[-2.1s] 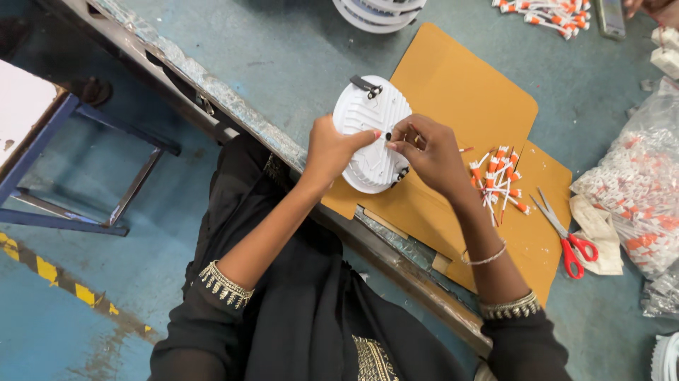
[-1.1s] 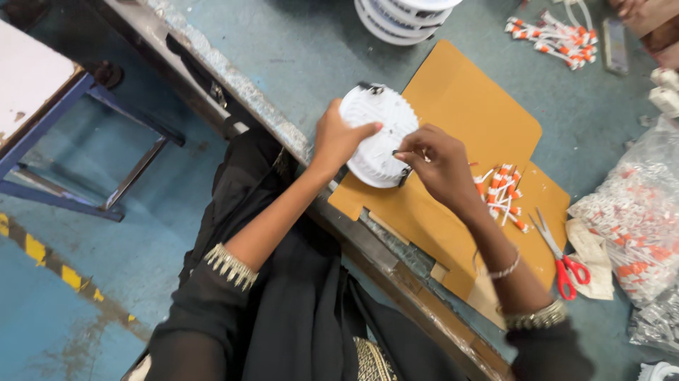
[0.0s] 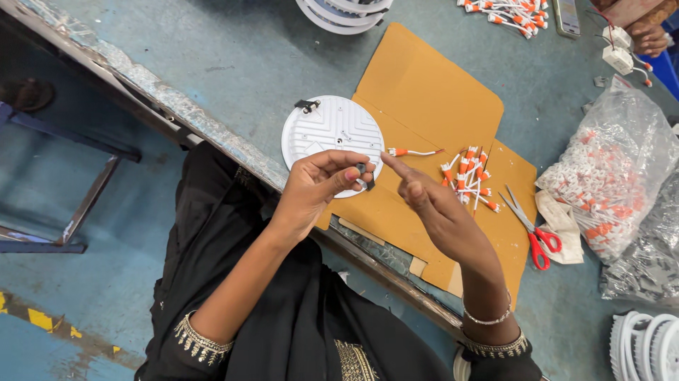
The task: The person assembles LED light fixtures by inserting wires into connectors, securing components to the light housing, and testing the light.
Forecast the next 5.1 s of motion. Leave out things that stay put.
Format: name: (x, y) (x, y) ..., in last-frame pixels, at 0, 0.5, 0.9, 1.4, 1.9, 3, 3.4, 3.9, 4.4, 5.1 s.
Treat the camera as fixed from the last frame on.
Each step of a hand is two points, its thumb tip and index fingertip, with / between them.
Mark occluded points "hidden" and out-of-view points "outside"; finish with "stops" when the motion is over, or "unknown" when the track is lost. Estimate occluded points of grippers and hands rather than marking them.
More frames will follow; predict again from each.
white wire with orange connector: (399, 212) (404, 209) (409, 207) (412, 213) (395, 210) (378, 241) (386, 240) (364, 229) (368, 227) (387, 242)
small black rubber grommet: (361, 167) (370, 189) (378, 201) (382, 204) (385, 207) (370, 199) (372, 213) (358, 203) (356, 190) (366, 213)
left hand: (354, 172)/(364, 161) (364, 197)/(372, 181) (371, 209)/(379, 192) (378, 214)/(385, 198) (383, 217)/(387, 198) (369, 209)/(379, 193) (375, 226)/(382, 205) (363, 218)/(379, 201) (348, 196)/(356, 184) (356, 217)/(360, 207)
right hand: (408, 185)/(383, 173) (389, 198)/(387, 192) (386, 207)/(390, 205) (389, 214)/(393, 211) (397, 218)/(391, 213) (381, 210)/(374, 197) (385, 221)/(413, 197) (367, 207)/(385, 181) (369, 202)/(362, 198) (371, 218)/(367, 217)

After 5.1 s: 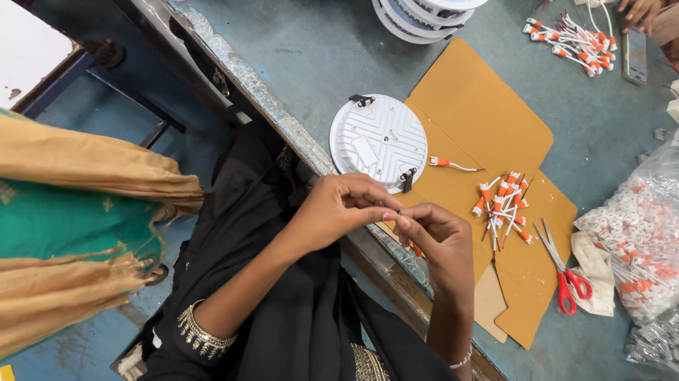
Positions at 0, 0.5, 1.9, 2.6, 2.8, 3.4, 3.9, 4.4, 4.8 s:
white wire with orange connector: (414, 246) (426, 195) (421, 124) (419, 132) (418, 131) (407, 150) (393, 129) (372, 135) (367, 136)
small black rubber grommet: (398, 213) (378, 174) (393, 133) (395, 136) (395, 136) (385, 140) (385, 139) hidden hidden
left hand: (389, 214)/(394, 205) (369, 175)/(375, 170) (341, 130)/(333, 100) (342, 131)/(334, 104) (341, 131)/(333, 105) (341, 132)/(334, 108) (342, 131)/(336, 107) (368, 151)/(370, 135) (374, 156)/(380, 136)
right hand: (402, 219)/(398, 218) (391, 201)/(390, 183) (399, 133)/(401, 130) (402, 137)/(402, 136) (401, 137)/(402, 135) (391, 148)/(391, 138) (389, 149)/(392, 142) (399, 164)/(393, 151) (395, 171)/(390, 150)

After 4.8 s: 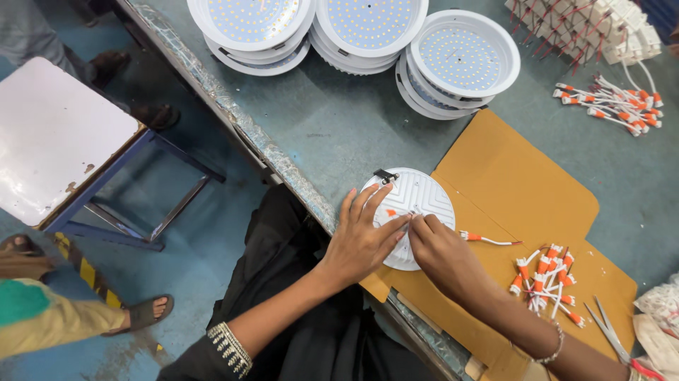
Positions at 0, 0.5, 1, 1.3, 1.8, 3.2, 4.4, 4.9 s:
round white LED light housing: (408, 217) (404, 217) (409, 206) (402, 213) (401, 216) (247, 117) hidden outside
white wire with orange connector: (394, 214) (396, 198) (402, 203) (388, 208) (383, 212) (278, 177) hidden hidden
red-handled scissors: (626, 357) (626, 357) (626, 357) (626, 357) (626, 357) (626, 357) (626, 357) (604, 338)
left hand: (401, 236)/(407, 215) (394, 233)/(408, 212) (402, 227)/(410, 207) (389, 237)/(400, 214) (399, 219)/(398, 215) (184, 135)/(220, 105) unknown
right hand: (424, 249)/(418, 227) (443, 200)/(444, 194) (437, 161)/(452, 179) (423, 164)/(442, 186) (421, 161)/(425, 183) (310, 197)/(307, 159) (586, 348)/(599, 335) (600, 341)/(607, 350)

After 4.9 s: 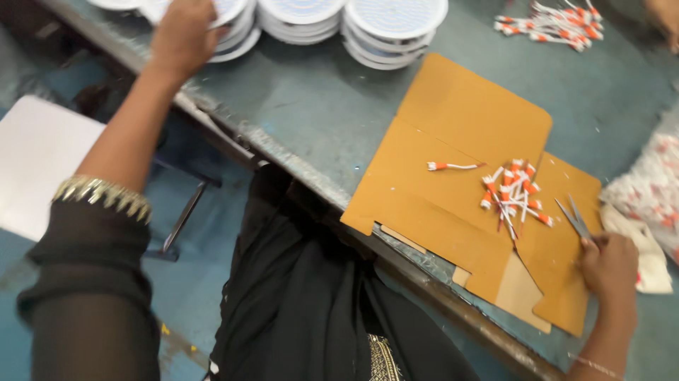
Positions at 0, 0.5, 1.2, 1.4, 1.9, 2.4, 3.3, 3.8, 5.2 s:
round white LED light housing: (202, 8) (273, 64) (374, 144) (376, 145) (380, 148) (368, 154) (397, 211) (397, 210) (388, 195)
white wire with orange connector: (453, 166) (453, 166) (453, 166) (453, 166) (453, 166) (453, 166) (453, 166) (472, 138) (457, 212)
red-handled scissors: (586, 235) (585, 240) (456, 170) (463, 170) (452, 194) (577, 235) (597, 245) stops
right hand: (582, 238)/(590, 245) (588, 225)/(610, 213) (410, 163)/(426, 166) (412, 163)/(431, 167) (404, 169)/(421, 185) (550, 209)/(557, 211) (481, 187)/(483, 162) (485, 163)/(488, 159) (409, 205)/(411, 202)

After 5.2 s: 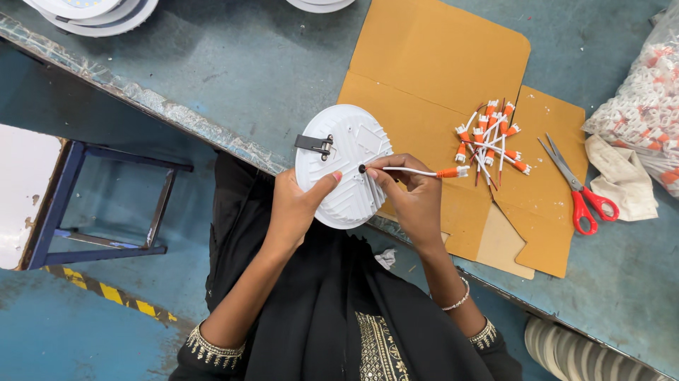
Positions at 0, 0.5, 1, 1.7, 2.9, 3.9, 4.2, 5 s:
round white LED light housing: (344, 166) (348, 167) (357, 167) (360, 167) hidden outside outside outside
white wire with orange connector: (424, 173) (423, 184) (414, 213) (408, 196) hidden hidden hidden hidden
left hand: (338, 176)/(341, 165) (345, 179)/(347, 170) (357, 185)/(357, 175) (361, 185)/(358, 176) unknown
right hand: (371, 172)/(374, 168) (373, 174)/(377, 171) (387, 185)/(386, 177) (393, 182)/(395, 180) (405, 138)/(405, 122) (516, 148)/(518, 138) (552, 154)/(557, 145) unknown

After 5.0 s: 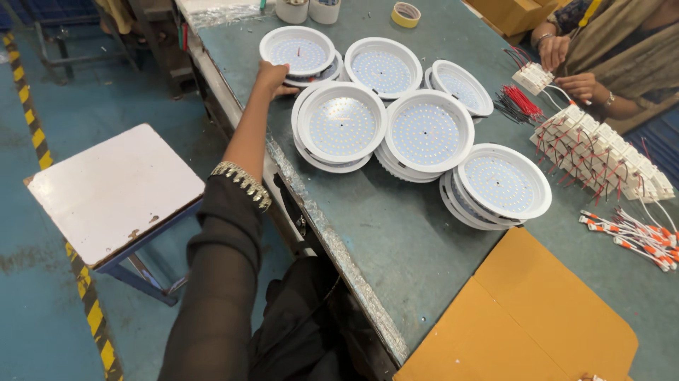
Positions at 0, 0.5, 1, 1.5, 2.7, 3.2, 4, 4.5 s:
round white LED light housing: (297, 51) (314, 48) hidden hidden hidden hidden hidden hidden
round white LED light housing: (341, 124) (340, 121) (347, 133) (431, 319) (455, 363) (455, 365) (456, 366) (461, 365)
left hand: (296, 56)/(283, 50) (361, 167)/(356, 135) (332, 92)/(341, 92) (419, 290)/(427, 283) (457, 342)/(455, 330) (459, 345)/(458, 333) (461, 346)/(460, 334) (468, 351)/(466, 338)

